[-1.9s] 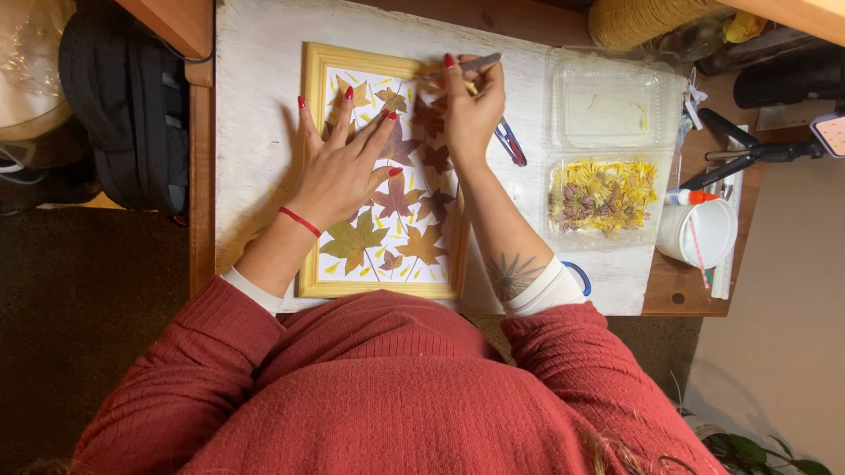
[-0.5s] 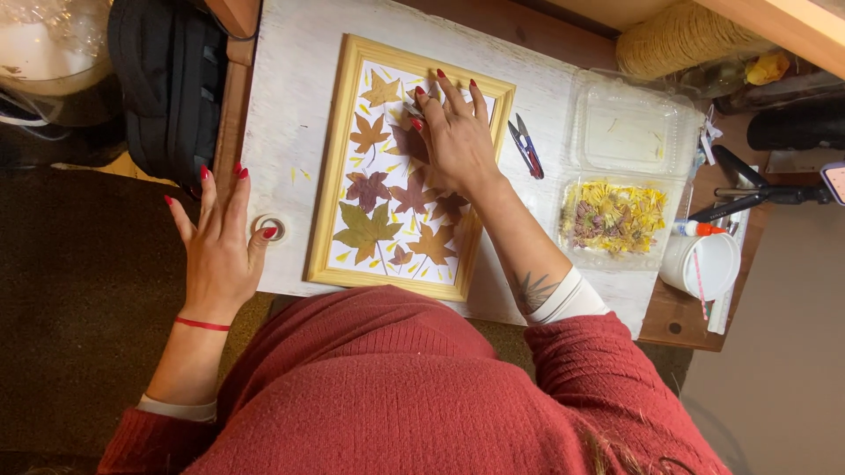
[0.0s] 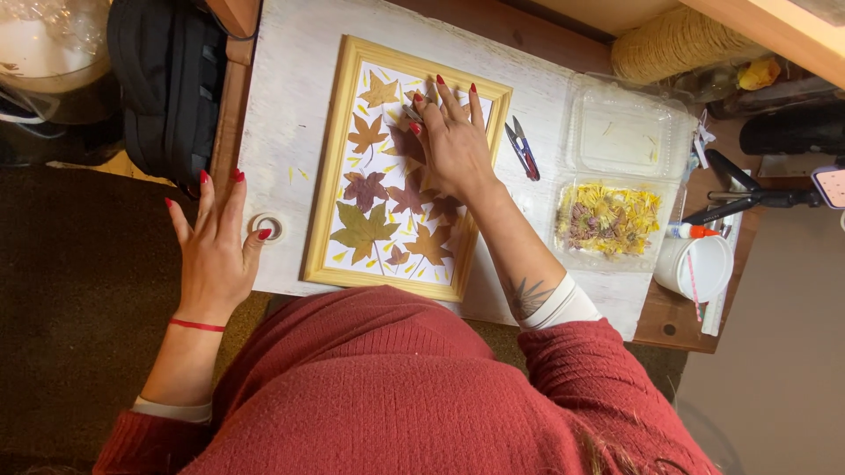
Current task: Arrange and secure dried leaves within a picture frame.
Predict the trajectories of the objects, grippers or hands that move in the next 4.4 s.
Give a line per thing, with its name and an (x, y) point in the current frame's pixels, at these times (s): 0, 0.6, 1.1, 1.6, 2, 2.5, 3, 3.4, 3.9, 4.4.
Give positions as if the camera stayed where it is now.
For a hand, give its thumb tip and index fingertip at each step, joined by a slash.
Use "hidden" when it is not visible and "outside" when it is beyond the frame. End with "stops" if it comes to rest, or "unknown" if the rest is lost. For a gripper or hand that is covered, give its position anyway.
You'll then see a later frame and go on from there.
metal tweezers: hidden (512, 84) (537, 192) (461, 230) (493, 199) (542, 155) (539, 122) (535, 117) (529, 109) (525, 115)
small white tape roll: (267, 227) (266, 224) (266, 222) (309, 214) (263, 201) (267, 204) stops
left hand: (269, 228)/(237, 178) (282, 238)/(267, 210) (276, 236)/(265, 227) (318, 235)/(308, 226) (272, 220)/(261, 210) (344, 206)/(333, 178) (432, 193)/(435, 145) (439, 194)/(437, 141) (434, 196)/(436, 146) (424, 193)/(423, 133)
right hand: (420, 129)/(423, 106) (491, 100)/(478, 84) (525, 198)/(510, 203) (445, 238)/(438, 240) (478, 211)/(473, 213) (530, 159)/(508, 162) (533, 124)/(504, 135) (529, 118)/(501, 131) (521, 110)/(494, 120) (518, 116)/(490, 127)

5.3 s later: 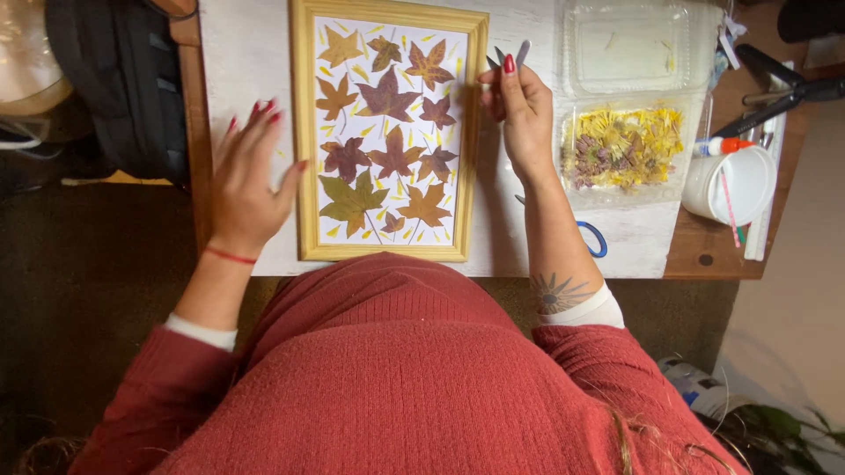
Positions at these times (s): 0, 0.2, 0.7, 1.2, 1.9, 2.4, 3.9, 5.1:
metal tweezers: (520, 57) (510, 74) (440, 166) (401, 229) (415, 258) (426, 281) (419, 332) (424, 323)
small white tape roll: (261, 199) (261, 199) (249, 187) (320, 213) (368, 282) (376, 299) (376, 291) (378, 287)
left hand: (305, 160)/(277, 114) (256, 225)/(240, 204) (251, 224)/(239, 203) (310, 247)/(300, 238) (363, 340)/(335, 314) (376, 341)/(371, 315) (349, 324)/(367, 309) (359, 319)/(381, 303)
right hand: (510, 67)/(484, 81) (506, 84)/(481, 99) (425, 181)/(417, 175) (383, 250)/(379, 244) (386, 309)/(394, 302) (399, 294)/(404, 280) (392, 314)/(397, 317) (396, 311)/(403, 312)

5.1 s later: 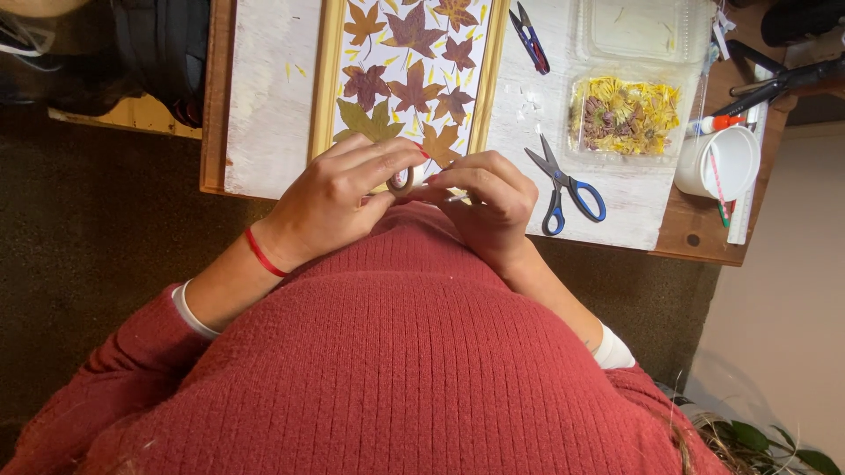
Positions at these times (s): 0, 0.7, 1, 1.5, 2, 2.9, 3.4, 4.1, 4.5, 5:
metal tweezers: (456, 197) (433, 198) (424, 218) (455, 220) (469, 176) (569, 145) (550, 160) (524, 159) stops
small white tape roll: (405, 177) (407, 178) (406, 180) (408, 177) (409, 176) (415, 176) (423, 163) (417, 158) (417, 162) (422, 169)
blue-handled scissors: (564, 182) (564, 182) (564, 182) (564, 182) (564, 182) (564, 182) (564, 182) (566, 178) (577, 194) (511, 185)
left hand: (391, 188)/(422, 155) (397, 187)/(422, 152) (394, 185)/(418, 154) (402, 189)/(417, 149) (410, 195)/(420, 149) (415, 203)/(427, 163) (421, 184)/(432, 147) (416, 181)/(426, 139) (419, 186)/(427, 142) (420, 194)/(430, 153)
right hand: (426, 188)/(439, 177) (436, 186)/(443, 181) (430, 201)/(429, 189) (427, 201)/(448, 202) (428, 178)/(449, 173) (504, 158)/(514, 143) (519, 183)/(522, 160) (556, 221)/(583, 180) (569, 232)/(579, 190) (516, 232)/(521, 169)

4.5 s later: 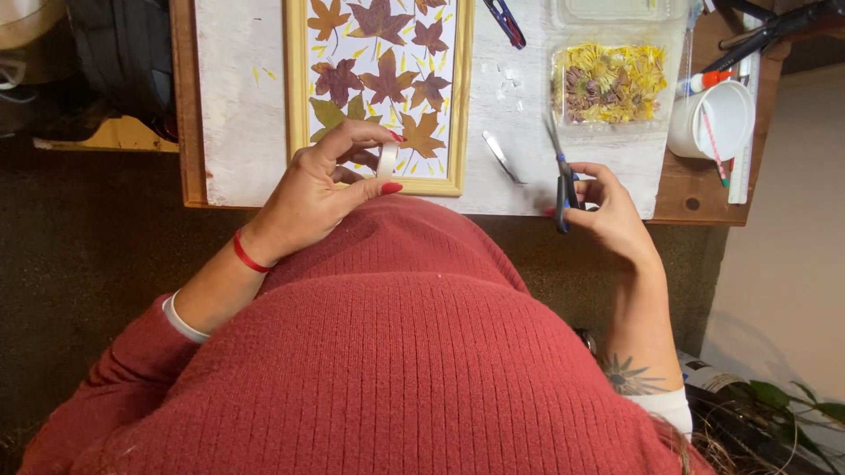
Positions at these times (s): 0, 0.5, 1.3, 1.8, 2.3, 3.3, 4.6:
small white tape roll: (387, 161) (390, 169) (384, 174) (380, 173) (379, 175) (247, 130) (246, 126)
blue-handled scissors: (564, 174) (484, 176) (467, 175) (462, 172) (463, 180) (543, 156) (551, 152)
left hand: (392, 185)/(395, 140) (394, 194)/(398, 151) (393, 194)/(403, 155) (386, 187)/(399, 153) (387, 196)/(400, 153) (265, 145)/(255, 98) (392, 161)/(404, 138)
right hand: (561, 213)/(568, 169) (499, 221)/(498, 156) (490, 216)/(484, 155) (492, 212)/(483, 153) (483, 229)/(471, 162) (551, 195)/(568, 154) (428, 162)/(404, 146)

